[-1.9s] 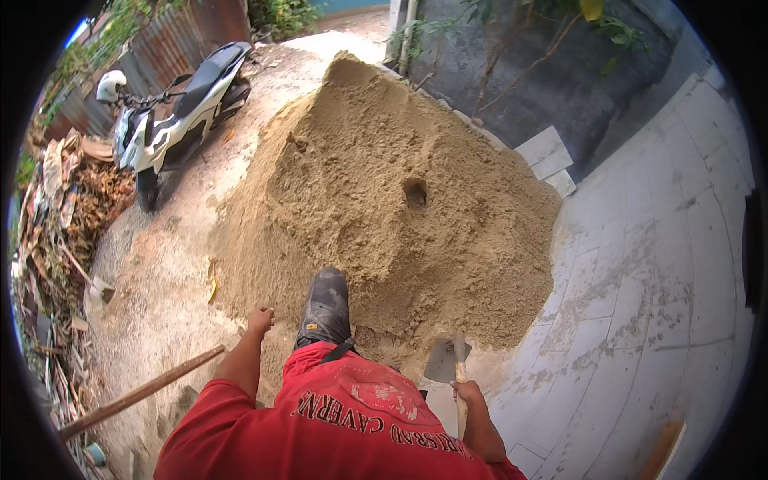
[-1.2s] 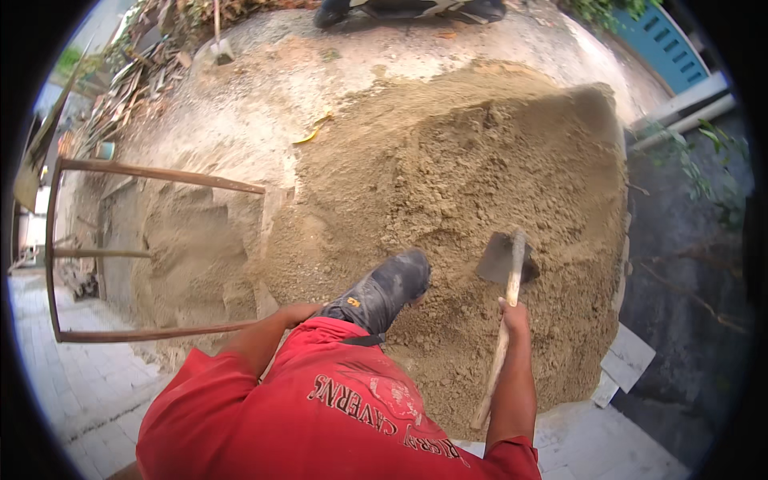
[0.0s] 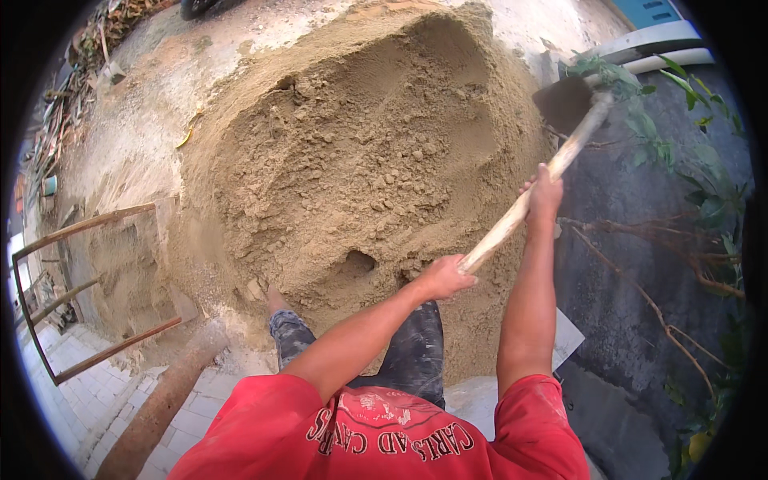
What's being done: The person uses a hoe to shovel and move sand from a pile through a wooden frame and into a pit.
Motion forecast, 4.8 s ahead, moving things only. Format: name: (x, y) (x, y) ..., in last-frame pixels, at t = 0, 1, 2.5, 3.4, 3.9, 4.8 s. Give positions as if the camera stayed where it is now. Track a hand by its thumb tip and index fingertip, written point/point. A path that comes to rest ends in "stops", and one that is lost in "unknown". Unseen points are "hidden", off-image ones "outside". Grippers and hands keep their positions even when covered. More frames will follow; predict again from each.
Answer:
wooden-handled hoe: (546, 180) (284, 326) (355, 270) (258, 381) (71, 408) (512, 359)
left hand: (477, 282)/(465, 270) (212, 406)/(230, 391) (304, 346)/(303, 334) (187, 439)/(200, 428) (113, 466)/(95, 453) (384, 384)/(388, 365)
right hand: (542, 164)/(543, 171) (382, 220)/(380, 214) (324, 287)/(326, 293) (389, 297)/(373, 291) (32, 333)/(38, 338) (555, 330)/(553, 329)

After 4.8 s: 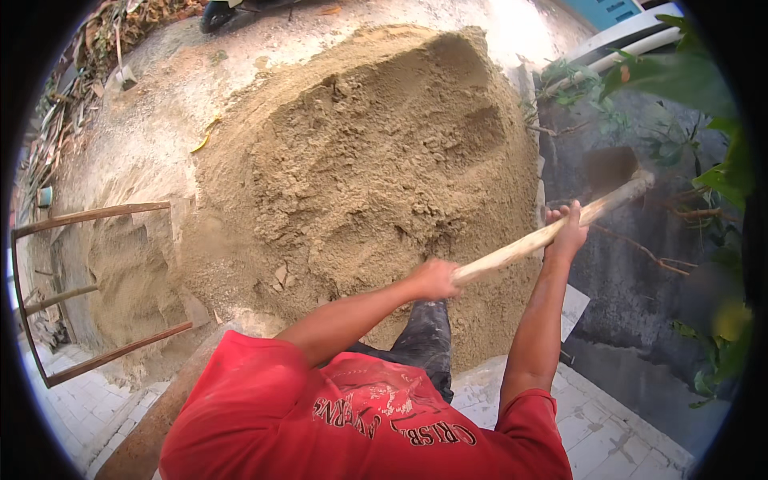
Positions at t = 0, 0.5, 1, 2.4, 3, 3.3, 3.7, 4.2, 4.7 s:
wooden-handled hoe: (552, 232) (422, 241) (493, 227) (397, 277) (530, 206) (494, 225) (520, 227) (192, 258) (97, 349)
left hand: (456, 292)/(454, 278) (406, 293)/(396, 290) (522, 267)/(516, 276) (318, 351)/(314, 342) (472, 254)/(467, 249) (489, 263)/(479, 265) (524, 246)/(527, 253) (151, 341)/(170, 339) (137, 436)/(118, 422)
right hand: (572, 203)/(570, 208) (416, 237)/(413, 242) (515, 212)/(496, 213) (446, 219)/(444, 228) (512, 208)/(507, 215) (486, 222)/(480, 227) (535, 226)/(511, 214) (258, 158)/(267, 162) (80, 245)/(86, 262)

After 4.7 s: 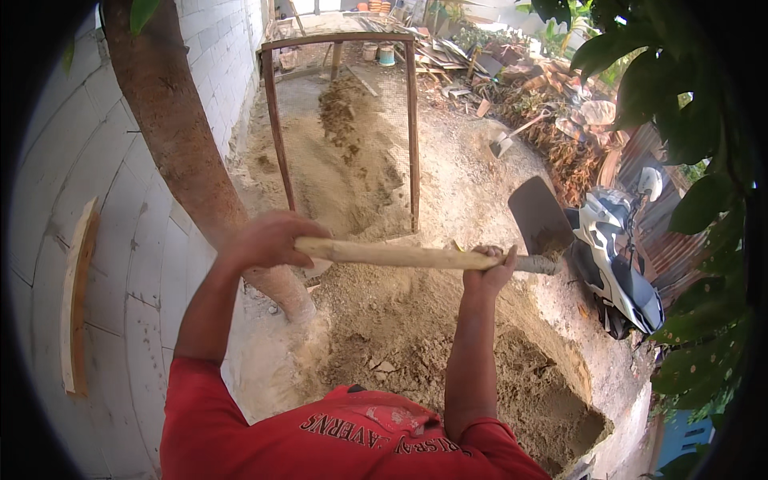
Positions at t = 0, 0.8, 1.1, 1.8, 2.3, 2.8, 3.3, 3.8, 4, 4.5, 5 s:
wooden-handled hoe: (438, 258) outside outside (608, 470) (522, 467) (622, 436) (517, 461) (611, 416) (564, 424) (505, 462) (564, 467)
left hand: (309, 269)/(324, 238) (421, 429)/(430, 426) (418, 444)/(422, 443) (568, 474)/(567, 468) (469, 468)/(467, 461) (586, 452)/(584, 448) (463, 469)/(460, 462) (565, 439)/(562, 435) (534, 449)/(531, 445) (446, 469)/(446, 461) (538, 472)/(537, 467)
right hand: (517, 250)/(502, 252) outside outside (610, 464)/(606, 466) (518, 460)/(516, 464) (623, 431)/(618, 434) (511, 456)/(509, 460) (605, 413)/(601, 415) (560, 419)/(555, 423) (501, 456)/(499, 458) (567, 461)/(562, 462)

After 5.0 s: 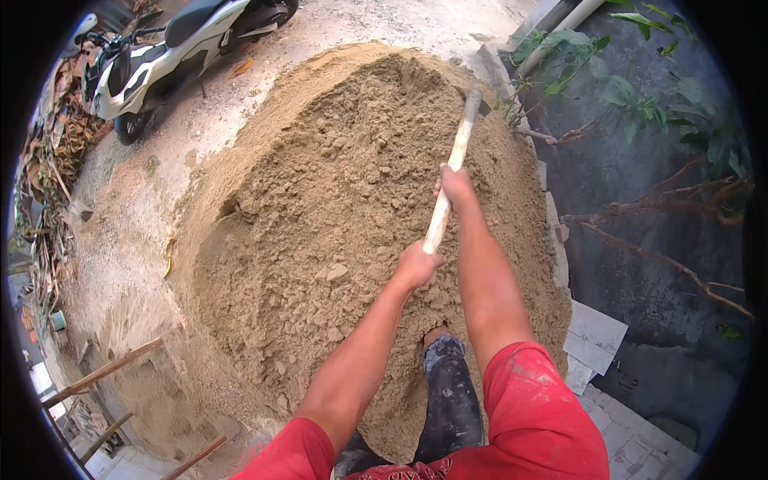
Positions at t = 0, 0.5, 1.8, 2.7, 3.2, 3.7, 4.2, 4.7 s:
wooden-handled hoe: (454, 168) (403, 348) (365, 366) (340, 272) (284, 450) outside outside outside
left hand: (439, 255)/(429, 247) (345, 447)/(336, 441) (335, 458)/(328, 454) (354, 367)/(352, 356) outside/(298, 477) outside outside outside
right hand: (440, 157)/(441, 166) (351, 396)/(356, 399) (337, 388)/(341, 389) (334, 263)/(343, 268) (270, 426)/(279, 426) (295, 450)/(299, 444) (349, 471)/(347, 467) outside

